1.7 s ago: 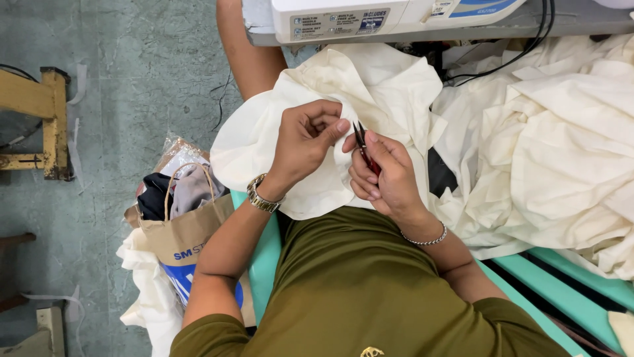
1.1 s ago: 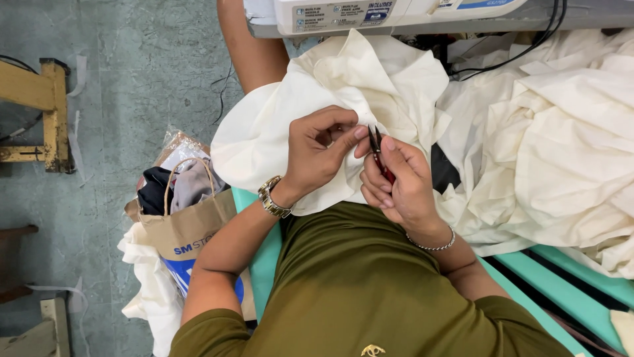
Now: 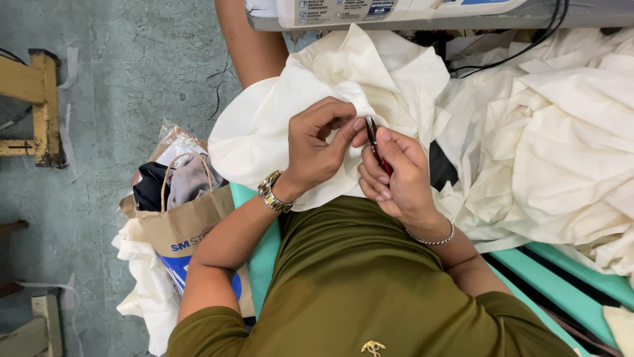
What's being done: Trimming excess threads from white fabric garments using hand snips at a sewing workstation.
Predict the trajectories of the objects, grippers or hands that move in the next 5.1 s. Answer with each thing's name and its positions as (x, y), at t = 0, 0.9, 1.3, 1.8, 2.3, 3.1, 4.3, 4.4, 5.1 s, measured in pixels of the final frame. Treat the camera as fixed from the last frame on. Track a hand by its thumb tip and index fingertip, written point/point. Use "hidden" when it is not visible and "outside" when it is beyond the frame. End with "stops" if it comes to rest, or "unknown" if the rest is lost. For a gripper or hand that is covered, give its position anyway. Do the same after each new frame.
white shirt with blue and yellow logo: (332, 117) (344, 120) (338, 117) (335, 117) (342, 112) (377, 109) (337, 113) stops
red and black thread snips: (376, 147) (378, 147) (376, 140) (375, 136) (376, 127) (376, 125) (376, 138) stops
left hand: (361, 117)/(361, 120) (366, 121)/(367, 115) (365, 116)/(368, 110) (364, 117)/(366, 113) (365, 115)/(364, 111) (367, 114)/(369, 105) stops
right hand: (382, 131)/(354, 143) (383, 126)/(362, 144) (380, 124)/(360, 142) (380, 123)/(363, 147) (379, 125)/(369, 146) (380, 119)/(363, 140) stops

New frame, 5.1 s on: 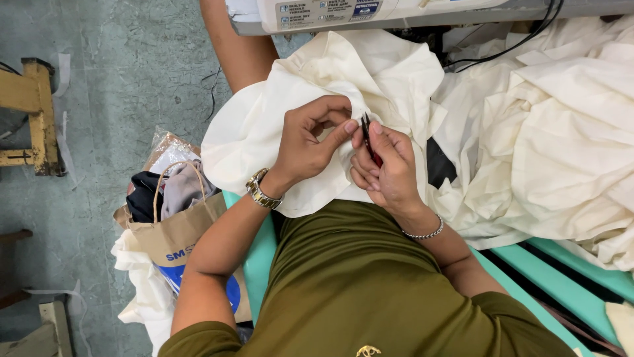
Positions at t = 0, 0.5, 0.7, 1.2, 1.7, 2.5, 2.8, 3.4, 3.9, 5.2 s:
red and black thread snips: (371, 142) (368, 138) (370, 140) (367, 132) (368, 134) (358, 152) (367, 153) (362, 148) (363, 146) (366, 139)
left hand: (353, 123)/(356, 111) (350, 125)/(353, 108) (348, 123)/(352, 107) (350, 124)/(354, 108) (348, 121)/(353, 103) (334, 111)/(336, 123) (328, 105)/(332, 97) (349, 123)/(349, 115) (347, 121)/(349, 118) (354, 119)/(358, 119)
right hand: (375, 123)/(355, 145) (374, 122)/(356, 148) (375, 122)/(354, 145) (373, 122)/(357, 146) (374, 118)/(357, 144) (337, 145)/(343, 148) (346, 146)/(345, 150) (369, 131)/(343, 149) stops

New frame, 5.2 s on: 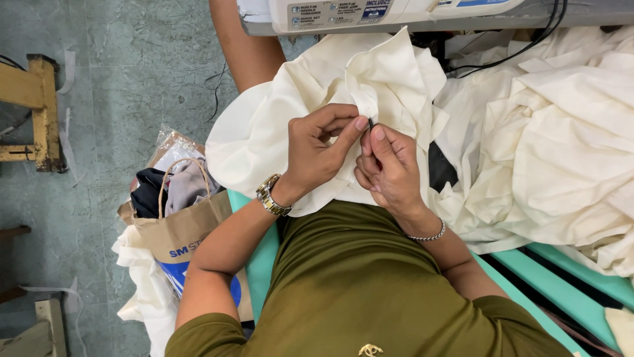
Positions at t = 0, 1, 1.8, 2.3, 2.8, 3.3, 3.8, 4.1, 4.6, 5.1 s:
white shirt with blue and yellow logo: (331, 121) (331, 119) (330, 120) (330, 121) (334, 128) (319, 121) (328, 138) (332, 151) (315, 163) (320, 157)
red and black thread snips: (373, 139) (372, 144) (373, 144) (371, 138) (406, 118) (404, 111) (436, 116) (426, 140) (408, 130) (415, 114)
left hand: (362, 119)/(366, 118) (360, 119)/(361, 120) (361, 120)/(364, 120) (359, 121)/(363, 120) (327, 118)/(326, 123) (244, 18)/(235, 45) (382, 107)/(367, 91) (372, 59)/(352, 57) (384, 124)/(354, 107) (387, 123)/(388, 114)
right hand: (380, 127)/(366, 154) (378, 125)/(360, 150) (378, 125)/(360, 150) (375, 124)/(362, 151) (380, 113)/(395, 84) (372, 107)/(389, 114) (403, 106)/(417, 124) (397, 137)/(405, 123) (396, 133)/(394, 101) (400, 108)/(392, 117)

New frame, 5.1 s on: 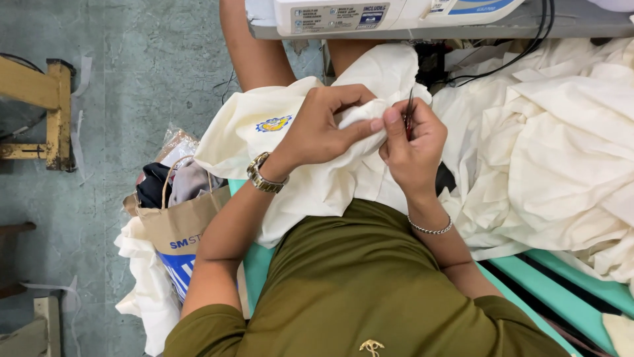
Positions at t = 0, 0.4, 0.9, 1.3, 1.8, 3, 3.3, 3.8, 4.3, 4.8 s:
red and black thread snips: (409, 115) (409, 141) (384, 140) (381, 140) (377, 138) (379, 137) (382, 136) (375, 129) stops
left hand: (381, 121)/(382, 113) (369, 107)/(374, 102) (369, 112)/(374, 102) (368, 113)/(373, 104) (364, 111)/(375, 104) (364, 111)/(375, 107) (370, 108)/(369, 104) (362, 105)/(366, 104) (362, 103)/(364, 102) (363, 107)/(364, 109)
right hand: (395, 109)/(388, 118) (428, 123)/(386, 132) (394, 124)/(362, 135) (390, 124)/(361, 135) (384, 121)/(358, 133) (385, 122)/(361, 133) (386, 117)/(365, 136) (381, 117)/(364, 141) stops

